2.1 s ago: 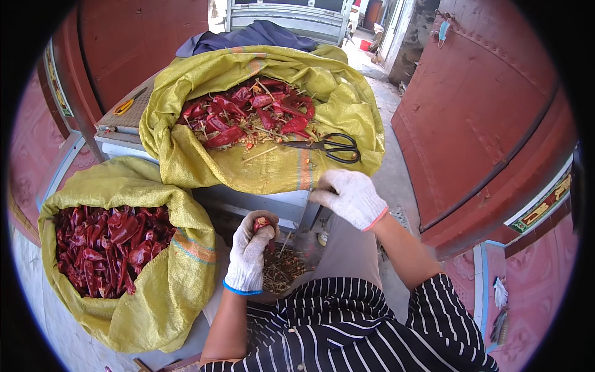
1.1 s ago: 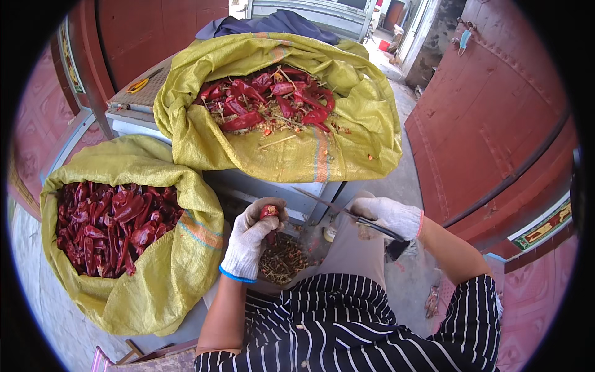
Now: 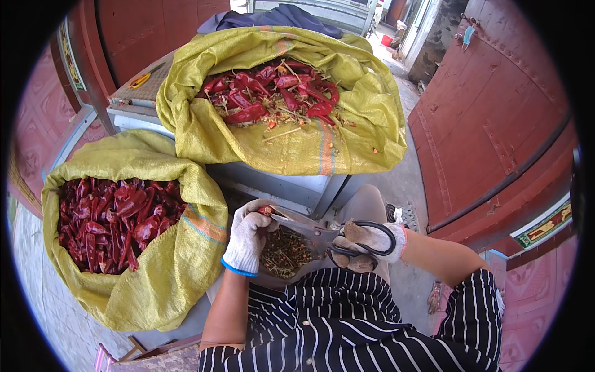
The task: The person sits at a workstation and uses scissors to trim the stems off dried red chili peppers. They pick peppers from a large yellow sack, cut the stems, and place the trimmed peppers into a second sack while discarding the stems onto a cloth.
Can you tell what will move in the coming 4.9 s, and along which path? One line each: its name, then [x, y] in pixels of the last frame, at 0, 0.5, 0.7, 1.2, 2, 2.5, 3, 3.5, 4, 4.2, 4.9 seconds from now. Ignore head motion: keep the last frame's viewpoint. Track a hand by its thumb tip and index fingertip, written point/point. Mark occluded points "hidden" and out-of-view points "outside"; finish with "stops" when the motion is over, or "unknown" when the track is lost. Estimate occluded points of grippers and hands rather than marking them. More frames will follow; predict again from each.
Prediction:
black-handled scissors: [329, 237] [315, 236] [315, 239] [307, 246] [310, 224] [341, 174] [343, 139] stops
bunch of dried red chili peppers: [266, 214] [258, 212] [264, 214] [263, 213] [268, 212] [276, 220] [286, 223] [280, 225] [270, 210] [268, 212] [273, 222]
wide dried red chili pepper: [320, 109] [320, 109] [320, 109] [320, 109] [320, 109] [320, 109] [320, 109] [348, 103] [291, 202] [282, 205] [286, 215]
left hand: [261, 223]/[272, 205] [255, 222]/[266, 209] [258, 223]/[269, 213] [257, 224]/[265, 218] [265, 223]/[273, 216] [273, 226]/[283, 224] [295, 234]/[295, 231] [289, 231]/[289, 232] [277, 209]/[278, 198] [278, 215]/[280, 196] [285, 229]/[289, 215]
right hand: [347, 224]/[347, 267] [339, 215]/[326, 259] [345, 220]/[335, 266] [341, 233]/[318, 281] [313, 250]/[329, 224] [342, 194]/[354, 176] [349, 124]/[348, 117] [351, 99]/[353, 91] [297, 217]/[308, 208] [289, 227]/[294, 218] [287, 220]/[282, 210]

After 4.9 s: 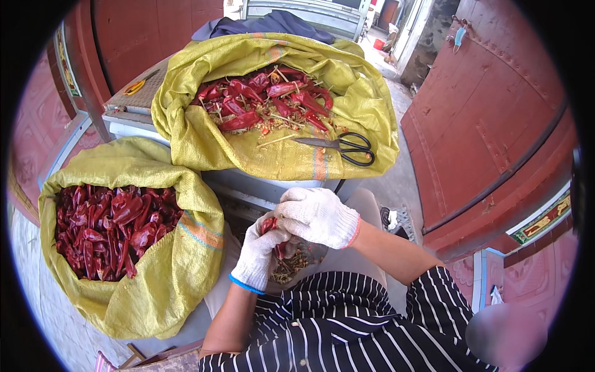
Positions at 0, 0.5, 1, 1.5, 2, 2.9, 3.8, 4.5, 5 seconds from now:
bunch of dried red chili peppers: [269, 227] [271, 228] [275, 228] [274, 227] [253, 219] [261, 224] [266, 227] [254, 225] [251, 229]
dried red chili pepper: [314, 121] [314, 121] [314, 121] [314, 121] [309, 133] [269, 221] [278, 225] hidden hidden
left hand: [281, 234]/[284, 220] [279, 240]/[282, 230] [280, 239]/[284, 221] [277, 231]/[288, 222] [257, 226]/[264, 214] [279, 234]/[273, 213] [274, 232]/[274, 221] [270, 234]/[269, 223] [269, 240]/[268, 223]
right hand: [283, 225]/[278, 215] [286, 209]/[280, 210] [292, 203]/[292, 210] [321, 133]/[325, 129] [317, 144]/[323, 141] [276, 226]/[274, 212] [286, 201]/[284, 206] [281, 114]/[293, 109] [277, 117]/[290, 111]

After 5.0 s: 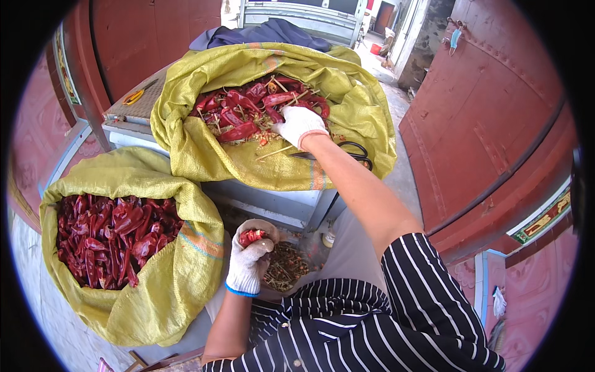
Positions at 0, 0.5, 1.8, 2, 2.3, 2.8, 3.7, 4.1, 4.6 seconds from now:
black-handled scissors: [333, 154] [333, 154] [333, 154] [333, 154] [331, 156] [314, 223] [304, 252] [304, 253] [310, 241]
dried red chili pepper: [275, 115] [292, 104] [270, 228] hidden hidden hidden hidden hidden hidden
left hand: [268, 249]/[267, 232] [266, 245]/[261, 235] [278, 243]/[274, 221] [260, 241]/[262, 226] [263, 238]/[267, 223] [266, 239]/[268, 225] [260, 242]/[260, 224] [259, 243]/[258, 223] [258, 241]/[261, 227]
right hand: [274, 126]/[287, 120] [297, 114]/[305, 102] [280, 231]/[277, 222] [319, 183]/[316, 174] [355, 162]/[352, 150] [332, 236]/[335, 211] [323, 253]/[322, 283] [307, 267]/[309, 274] [311, 257]/[316, 233]

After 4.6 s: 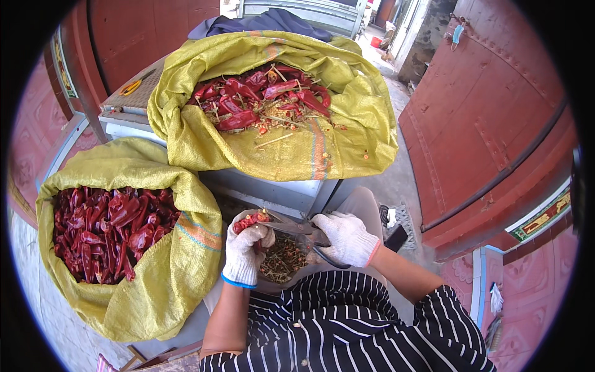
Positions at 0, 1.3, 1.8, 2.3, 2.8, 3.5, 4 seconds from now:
black-handled scissors: [311, 232] [332, 140] [337, 140] stops
long dried red chili pepper: [313, 102] [313, 102] [312, 100] [291, 167] [262, 213] [263, 240] [261, 239]
left hand: [258, 233]/[260, 218] [252, 238]/[256, 223] [247, 239]/[254, 224] [245, 231]/[250, 215] [257, 220]/[255, 198] [253, 227]/[263, 205] [262, 231]/[268, 232]
right hand: [311, 249]/[316, 224] [323, 165]/[318, 147] [311, 113]/[317, 101] [297, 181]/[302, 170] [269, 240]/[271, 228] [270, 222]/[267, 210] [266, 216]/[263, 215]

